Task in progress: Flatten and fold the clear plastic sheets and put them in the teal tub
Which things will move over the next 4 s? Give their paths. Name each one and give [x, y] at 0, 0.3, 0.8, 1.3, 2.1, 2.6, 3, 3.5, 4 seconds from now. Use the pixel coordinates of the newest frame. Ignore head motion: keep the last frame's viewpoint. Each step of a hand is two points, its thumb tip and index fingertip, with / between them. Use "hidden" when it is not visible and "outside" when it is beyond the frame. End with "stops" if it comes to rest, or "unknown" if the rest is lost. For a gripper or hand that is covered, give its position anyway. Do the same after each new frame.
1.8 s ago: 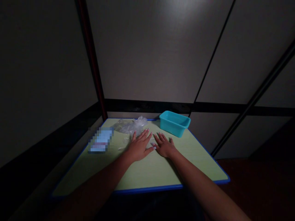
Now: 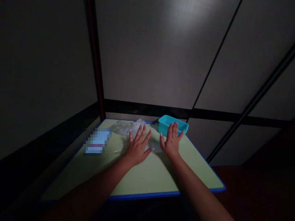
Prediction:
left hand: [152, 147]/[151, 130] [145, 149]/[146, 138] [145, 150]/[145, 141] [144, 151]/[144, 141] [140, 147]/[143, 140] [140, 148]/[142, 140] [144, 152]/[145, 140] [142, 149]/[142, 139] [129, 125]/[130, 131]
right hand: [161, 135]/[169, 123] [150, 146]/[149, 134] [152, 148]/[152, 139] [146, 151]/[144, 138] [146, 164]/[142, 150] [153, 158]/[154, 146] [153, 150]/[154, 138] [152, 153]/[154, 140] [154, 153]/[156, 140]

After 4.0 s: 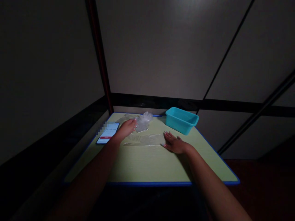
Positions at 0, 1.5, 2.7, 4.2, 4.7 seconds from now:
folded clear plastic sheet: [148, 140] [154, 139] stops
left hand: [136, 118]/[137, 124] [152, 142]/[154, 136] [159, 150]/[163, 142] [160, 153]/[164, 142] unknown

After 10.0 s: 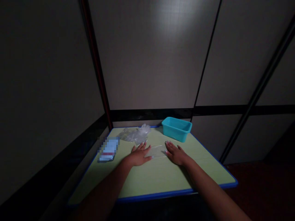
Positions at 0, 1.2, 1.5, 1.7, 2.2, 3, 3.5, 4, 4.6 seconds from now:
right hand: [165, 152]/[166, 143] [165, 152]/[165, 141] [159, 157]/[158, 145] [159, 158]/[158, 145] [164, 147]/[167, 132] [161, 155]/[161, 144] [161, 158]/[161, 145] stops

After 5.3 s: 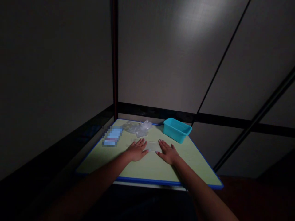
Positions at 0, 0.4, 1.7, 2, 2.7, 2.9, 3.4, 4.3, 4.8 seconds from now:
left hand: [149, 151]/[147, 142] [140, 148]/[137, 140] [154, 146]/[150, 139] [153, 147]/[149, 139] [135, 134]/[134, 134] [133, 138]/[132, 137] [134, 139]/[133, 140] [135, 139]/[135, 138] [132, 138]/[134, 137]

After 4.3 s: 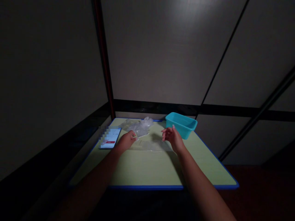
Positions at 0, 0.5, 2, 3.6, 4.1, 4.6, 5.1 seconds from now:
right hand: [173, 125]/[162, 133] [151, 150]/[153, 136] [155, 147]/[156, 138] [170, 134]/[171, 137] [167, 140]/[170, 139] unknown

